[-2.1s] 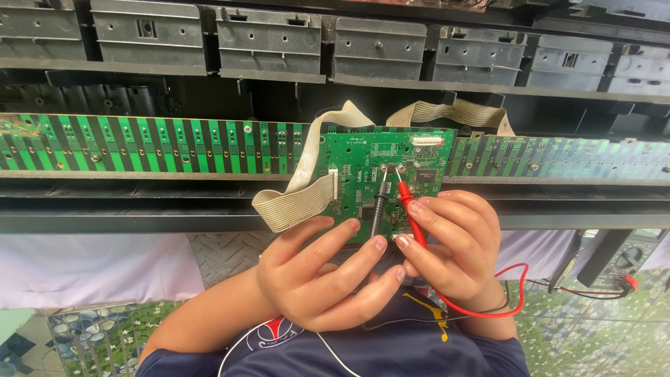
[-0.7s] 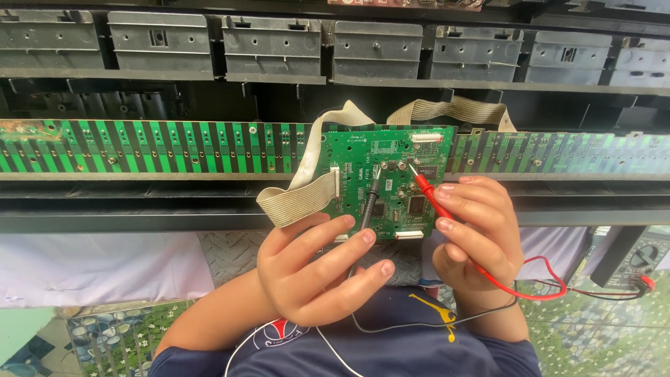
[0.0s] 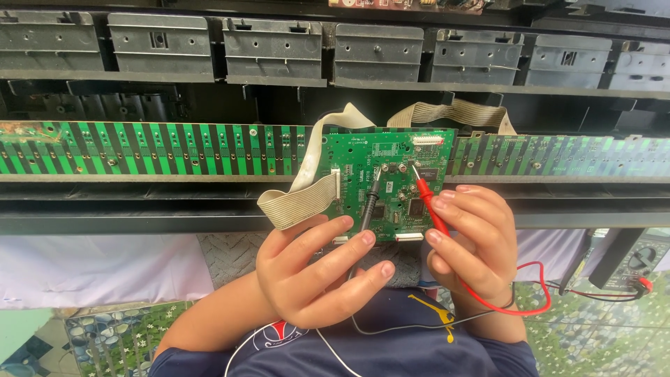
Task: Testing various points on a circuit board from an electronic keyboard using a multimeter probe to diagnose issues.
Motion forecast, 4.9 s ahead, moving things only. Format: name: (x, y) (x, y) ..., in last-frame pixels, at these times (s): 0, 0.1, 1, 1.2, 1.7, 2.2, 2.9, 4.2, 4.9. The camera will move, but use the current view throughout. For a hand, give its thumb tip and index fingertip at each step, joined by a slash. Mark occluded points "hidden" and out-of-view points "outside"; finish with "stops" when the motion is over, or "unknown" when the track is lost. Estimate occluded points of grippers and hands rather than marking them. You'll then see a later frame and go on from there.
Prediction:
red multimeter probe: (431, 207) (427, 201) (438, 226) (431, 226) (428, 226) (434, 236) (440, 238) (436, 240) (448, 238)
black multimeter probe: (370, 207) (370, 207) (370, 209) (370, 208) (372, 201) (372, 198) (372, 196) stops
left hand: (375, 254)/(388, 259) (378, 252)/(387, 260) (369, 257)/(390, 260) (372, 253)/(390, 258) (373, 243)/(389, 253) (367, 239)/(389, 249) (361, 238)/(388, 248) stops
right hand: (425, 255)/(430, 234) (412, 246)/(416, 224) (460, 293)/(455, 252) (438, 280)/(442, 247) (450, 284)/(439, 248) (459, 295)/(453, 253) (458, 304)/(455, 265) (466, 297)/(451, 254) (478, 308)/(466, 265)

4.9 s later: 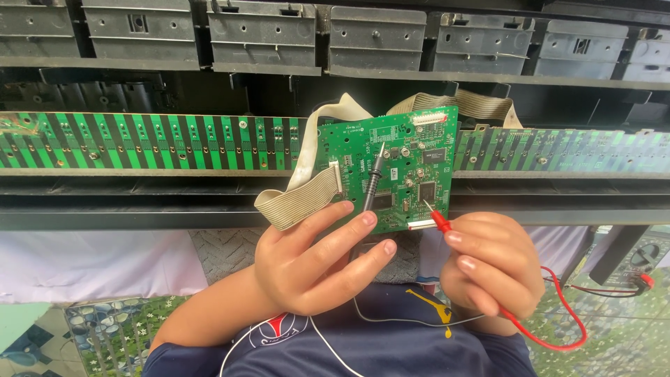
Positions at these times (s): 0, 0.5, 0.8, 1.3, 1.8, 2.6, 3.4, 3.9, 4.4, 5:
red multimeter probe: (450, 235) (453, 234) (460, 239) (476, 238) (478, 237) (482, 238) (474, 239) (470, 220) (473, 180) (461, 177)
black multimeter probe: (373, 186) (373, 188) (373, 187) (375, 186) (377, 185) (377, 185) (378, 185) (382, 175) (373, 156) (382, 149)
small green circuit board with ribbon cable: (387, 173) (387, 172) (387, 172) (389, 169) (387, 171) (389, 172) (390, 170) (394, 165) (388, 148) (397, 150)
left hand: (358, 230)/(390, 243) (354, 231)/(389, 242) (354, 228)/(389, 242) (354, 226)/(391, 238) (380, 232)/(397, 235) (374, 220)/(386, 219) (374, 219)/(387, 219) (380, 222)/(388, 222) (388, 198)/(391, 204) (379, 189)/(388, 201)
right hand: (481, 308)/(469, 263) (502, 291)/(473, 250) (522, 301)/(489, 257) (537, 278)/(508, 238) (537, 267)/(511, 230) (544, 261)/(518, 231) (532, 261)/(508, 230) (525, 224)/(502, 206) (521, 162)/(482, 162) (491, 161)/(466, 161)

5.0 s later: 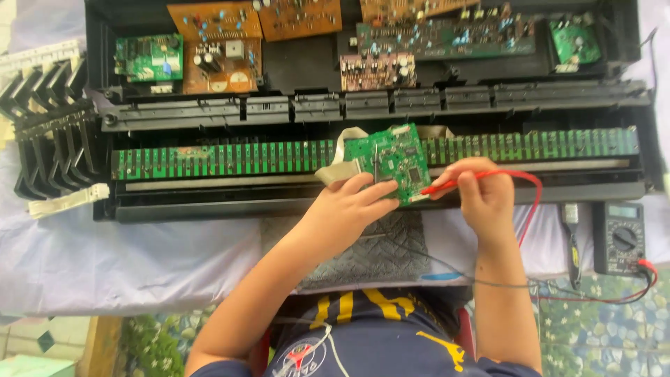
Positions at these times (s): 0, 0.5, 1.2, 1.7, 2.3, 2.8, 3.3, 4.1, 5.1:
red multimeter probe: (445, 185) (454, 209) (479, 184) (511, 174) (531, 155) (511, 158) (508, 158) (492, 166) (463, 174)
black multimeter probe: (377, 168) (390, 193) (405, 201) (414, 176) (408, 170) (417, 182) (414, 202) (424, 196) (412, 198)
small green circuit board with ribbon cable: (387, 168) (401, 191) (419, 188) (426, 164) (423, 154) (431, 150) (435, 151) (431, 150) (425, 148)
left hand: (379, 197)/(386, 205) (375, 239)/(407, 224) (399, 238)/(422, 231) (405, 208)/(434, 205) (400, 198)/(427, 196) (423, 221)/(443, 218) (425, 246)/(439, 251) (426, 237)/(440, 242) (415, 235)/(424, 239)
right hand: (463, 170)/(449, 173) (469, 192)/(456, 198) (482, 175)/(471, 183) (511, 181)/(500, 182) (521, 152)/(515, 162) (509, 165)/(504, 165) (506, 163)/(498, 160) (506, 193)/(498, 177) (481, 193)/(474, 184)

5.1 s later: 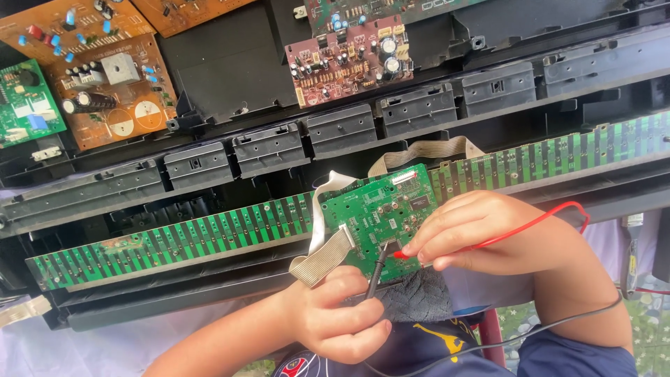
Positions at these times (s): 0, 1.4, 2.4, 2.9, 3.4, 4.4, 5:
red multimeter probe: (417, 253) (412, 252) (429, 236) (424, 235) (412, 240) (413, 255) (406, 245)
left hand: (384, 316)/(387, 325) (378, 332)/(380, 339) (381, 334)/(381, 342) (382, 331)/(380, 342) stops
right hand: (437, 272)/(428, 264) (433, 270)/(426, 263) (445, 249)/(441, 244) (443, 251)/(434, 240) (434, 259)/(426, 249) (435, 280)/(422, 264) (429, 275)/(415, 256)

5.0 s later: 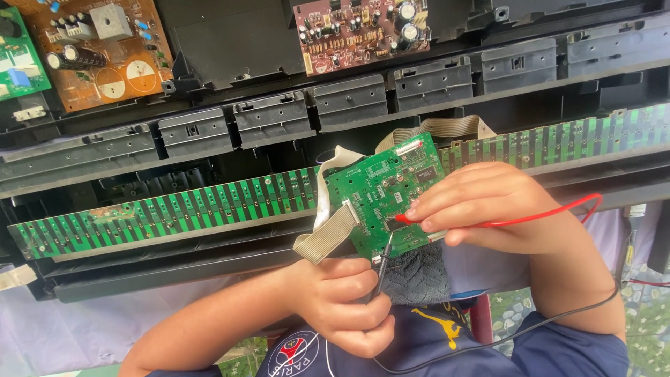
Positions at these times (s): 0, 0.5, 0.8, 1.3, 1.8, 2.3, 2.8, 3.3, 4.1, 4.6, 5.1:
red multimeter probe: (420, 221) (460, 211) (450, 207) (455, 205) (452, 207) (462, 192) (466, 188) (468, 194) (472, 187) (459, 206) (448, 209)
right hand: (444, 252)/(429, 233) (460, 218)/(449, 212) (457, 222)/(444, 211) (467, 220)/(455, 207) (459, 218)/(450, 205) (475, 195)/(459, 187) (486, 190)/(466, 175) (479, 191)/(460, 187) (491, 192)/(473, 185) (464, 214)/(460, 208) (465, 230)/(457, 218)

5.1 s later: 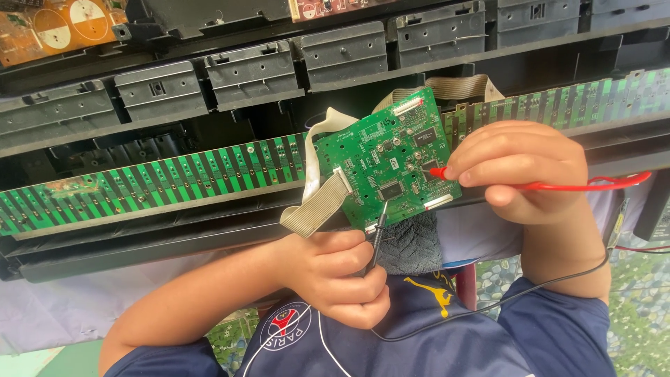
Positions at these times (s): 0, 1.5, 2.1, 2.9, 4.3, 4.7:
red multimeter probe: (461, 177) (410, 183) (402, 185) (392, 200) (437, 163) (444, 165)
black multimeter probe: (377, 239) (374, 240) (374, 241) (357, 233) (359, 218) (391, 207)
small green circuit board with ribbon cable: (388, 160) (382, 162) (381, 163) (382, 168) (377, 178) (373, 181)
left hand: (384, 281)/(384, 288) (380, 280)/(380, 290) (380, 283)/(379, 293) (373, 276)/(377, 285) (379, 262)/(385, 269) (410, 248)/(414, 253)
right hand: (480, 199)/(469, 186) (432, 219)/(424, 202) (426, 218)/(416, 205) (418, 227)/(406, 218) (464, 199)/(449, 175) (474, 185)/(457, 167)

